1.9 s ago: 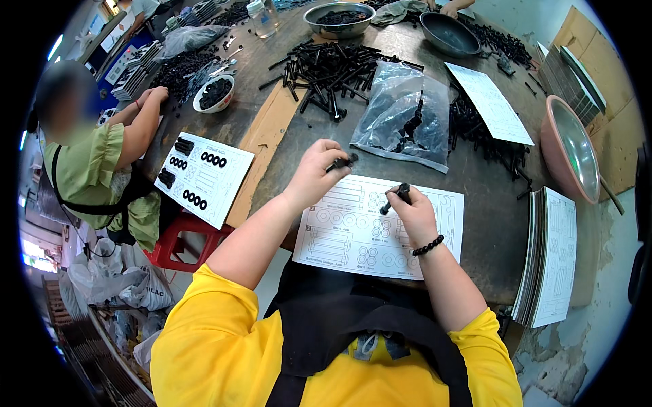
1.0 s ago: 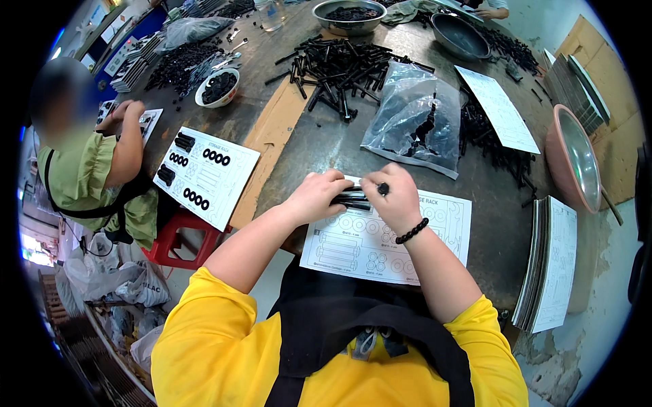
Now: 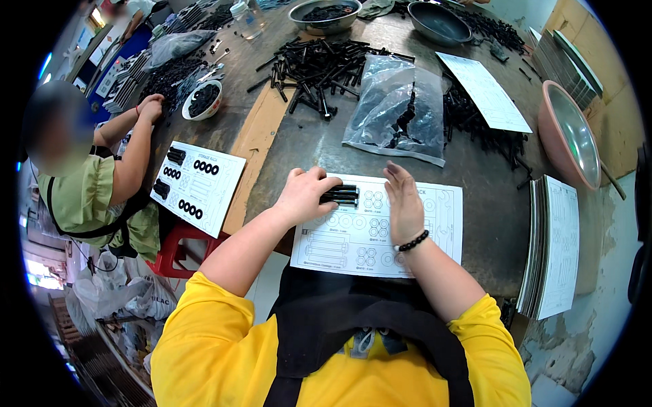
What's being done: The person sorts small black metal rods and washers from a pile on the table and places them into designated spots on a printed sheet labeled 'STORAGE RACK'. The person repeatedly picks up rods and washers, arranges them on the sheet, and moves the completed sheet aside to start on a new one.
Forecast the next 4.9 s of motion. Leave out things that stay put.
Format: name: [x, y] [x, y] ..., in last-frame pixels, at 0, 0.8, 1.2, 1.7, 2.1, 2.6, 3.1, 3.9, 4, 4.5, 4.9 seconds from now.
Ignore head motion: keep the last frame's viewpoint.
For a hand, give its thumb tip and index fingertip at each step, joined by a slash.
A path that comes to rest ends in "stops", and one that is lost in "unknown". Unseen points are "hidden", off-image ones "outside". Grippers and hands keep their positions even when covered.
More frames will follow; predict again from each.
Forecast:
bunch of black bolts: hidden hidden [503, 155] [499, 167] [483, 176] [437, 183] [346, 187] [324, 239] [325, 241] [331, 239] [329, 247]
left hand: [331, 208]/[338, 184] [296, 195]/[294, 178] [298, 197]/[299, 183] [298, 195]/[301, 184] [348, 200]/[354, 176] [417, 183]/[437, 166] [333, 197]/[344, 184] [316, 258]/[322, 225] [316, 260]/[323, 226] [315, 250]/[325, 227] [325, 259]/[329, 232]
right hand: [411, 175]/[391, 164] [507, 155]/[520, 158] [504, 160]/[510, 159] [498, 176]/[503, 166] [478, 187]/[480, 172] [424, 192]/[418, 186] [442, 202]/[434, 194] [339, 266]/[342, 256] [339, 266]/[344, 255] [360, 276]/[360, 253] [368, 227]/[349, 209]

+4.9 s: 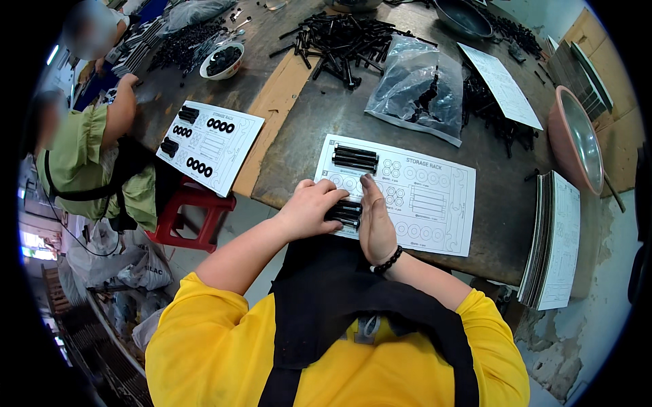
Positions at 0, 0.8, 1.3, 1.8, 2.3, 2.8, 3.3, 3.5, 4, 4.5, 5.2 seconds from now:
bunch of black bolts: [356, 159] [356, 159] [359, 157] [374, 154] stops
set of black washers: hidden hidden hidden hidden hidden [407, 108] [425, 105] [428, 103] [439, 153] [426, 175] [428, 177]
left hand: [337, 226]/[345, 198] [313, 205]/[329, 202] [327, 196]/[321, 196] [353, 164]/[360, 155] [379, 102]/[383, 101] [388, 119]/[393, 107] [415, 108]/[417, 102] [424, 108]/[423, 105] [417, 133]/[412, 127] [405, 170]/[399, 165] [391, 177]/[404, 175]
right hand: [388, 194]/[367, 176] [355, 235]/[358, 234] [353, 235]/[356, 234] [398, 182]/[396, 178] [419, 108]/[419, 104] [407, 114]/[413, 107] [426, 106]/[424, 103] [428, 106]/[426, 102] [439, 155]/[437, 150] [442, 180]/[439, 174] [449, 187]/[442, 181]

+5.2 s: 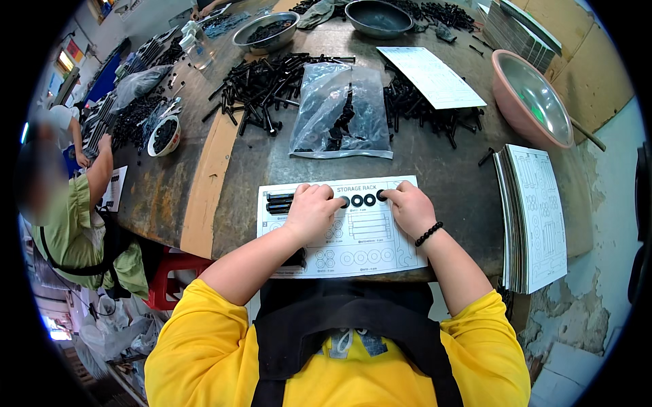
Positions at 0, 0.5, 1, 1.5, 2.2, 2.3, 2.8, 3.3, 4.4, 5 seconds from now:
set of black washers: hidden hidden hidden [341, 132] [376, 150] [380, 165] [387, 236] [368, 255] stops
left hand: [330, 209]/[343, 204] [326, 182]/[334, 172] [331, 143]/[334, 134] [327, 133]/[329, 123] [330, 123]/[334, 115] [332, 123]/[333, 118] [333, 144]/[330, 140] [352, 256]/[349, 248] [329, 256]/[344, 246] [331, 147]/[335, 127]
right hand: [392, 201]/[384, 197] [385, 185]/[380, 179] [340, 145]/[350, 138] [346, 134]/[349, 132] [376, 146]/[375, 146] [381, 161]/[379, 160] [389, 232]/[389, 231] [383, 251]/[385, 245] [404, 246]/[395, 239] [339, 148]/[350, 140]

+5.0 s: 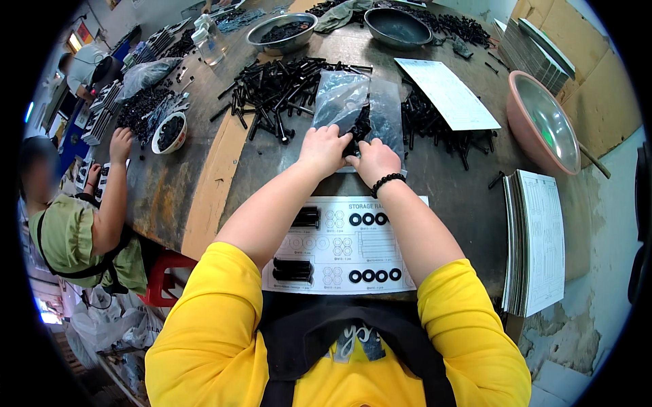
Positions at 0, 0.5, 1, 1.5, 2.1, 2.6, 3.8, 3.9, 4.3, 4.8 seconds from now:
printed STORAGE RACK sheet: [347, 246] [347, 246] [347, 246] [347, 246] [347, 246] [347, 246] [347, 246] [347, 246] [344, 244] [271, 240]
set of black washers: hidden [354, 155] [356, 148] [373, 153] [352, 208] [312, 233] [149, 210] stops
left hand: [343, 159]/[349, 139] [341, 162]/[345, 150] [341, 159]/[343, 152] [344, 164]/[343, 159] [332, 163]/[328, 156] [291, 239]/[288, 232] [263, 248]/[269, 238] [256, 254]/[257, 244] [260, 286]/[261, 274] [194, 263]/[194, 256]
right hand: [352, 161]/[362, 154] [355, 163]/[360, 150] [360, 149]/[361, 144] [371, 157]/[370, 157] [352, 216]/[351, 211] [322, 241]/[323, 230] [370, 240]/[363, 232] [405, 239]/[402, 228] [437, 250]/[431, 239] [370, 242]/[361, 235]

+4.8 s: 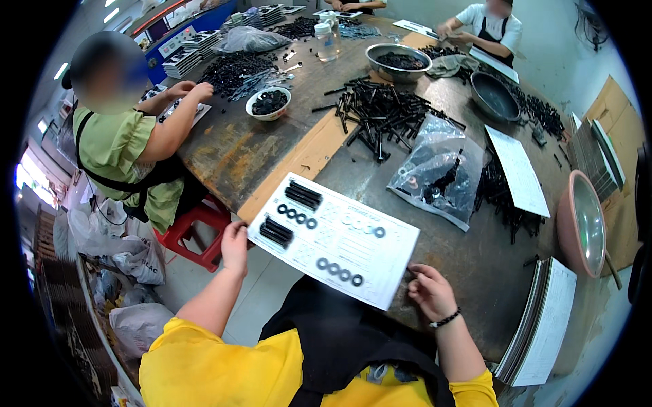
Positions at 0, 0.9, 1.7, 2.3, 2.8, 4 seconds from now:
printed STORAGE RACK sheet: [332, 239] [250, 186] [242, 172] stops
stack of printed sheets: [545, 322] [545, 322] [545, 323] [547, 321] [550, 320] [422, 252]
left hand: [242, 228]/[244, 222] [222, 199]/[231, 190] [224, 182]/[220, 170] [322, 240]/[324, 222] [344, 269]/[351, 254] [318, 241]/[320, 226]
right hand: [420, 274]/[413, 266] [383, 250]/[376, 242] [507, 373]/[539, 369] [535, 378]/[531, 376] [544, 373]/[542, 368] [489, 301]/[487, 277]

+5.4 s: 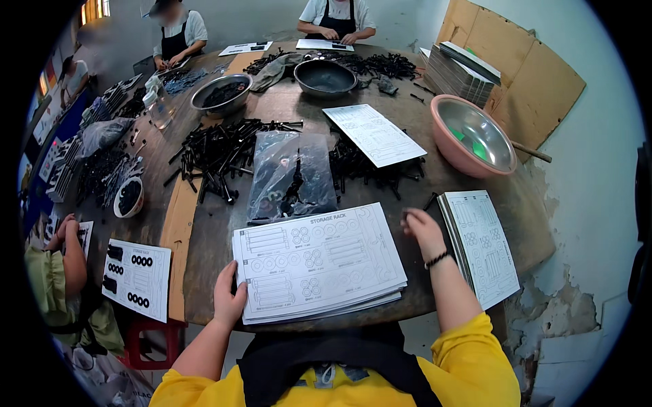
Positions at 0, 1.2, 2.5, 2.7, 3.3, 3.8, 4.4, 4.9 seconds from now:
single printed sheet: [375, 134] [470, 136] stops
pile of black bolts: [373, 168] [373, 168] [368, 178] [371, 195] [374, 199] [378, 199] [380, 191] [380, 191]
handful of black bolts: hidden hidden hidden hidden [363, 176] [359, 174] [331, 165] [258, 259]
handful of black bolts: hidden hidden hidden hidden [370, 145] [384, 168] [402, 222] [339, 246]
left hand: [243, 285]/[234, 263] [236, 291]/[229, 268] [366, 152]/[357, 153] [370, 167]/[363, 166] [361, 184]/[364, 172] [351, 187]/[357, 175] [328, 173]/[327, 164] [248, 268]/[248, 262]
right hand: [407, 219]/[403, 212] [455, 160]/[450, 158] [370, 153]/[375, 155] [375, 167]/[379, 169] [379, 156]/[372, 139] [390, 175]/[390, 170] [400, 230]/[401, 226] [343, 256]/[341, 244]

